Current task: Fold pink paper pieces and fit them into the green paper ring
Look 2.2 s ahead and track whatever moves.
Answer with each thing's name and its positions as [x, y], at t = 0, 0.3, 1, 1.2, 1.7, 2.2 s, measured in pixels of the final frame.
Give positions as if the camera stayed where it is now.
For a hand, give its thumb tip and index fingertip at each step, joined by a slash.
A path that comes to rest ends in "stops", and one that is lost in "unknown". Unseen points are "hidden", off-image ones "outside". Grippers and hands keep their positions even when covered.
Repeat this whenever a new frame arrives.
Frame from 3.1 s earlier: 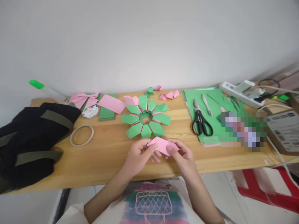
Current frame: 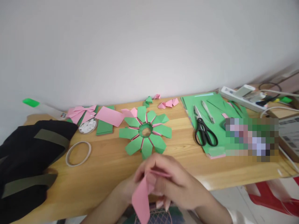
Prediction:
folded pink paper piece: [146, 192] [166, 202] [168, 133] [179, 129] [159, 142] [155, 145]
right hand: [148, 175]/[147, 178] [173, 188]/[166, 196] [168, 131]/[169, 133] [176, 126]/[178, 127] [161, 136]/[159, 134] [171, 128]/[171, 128]

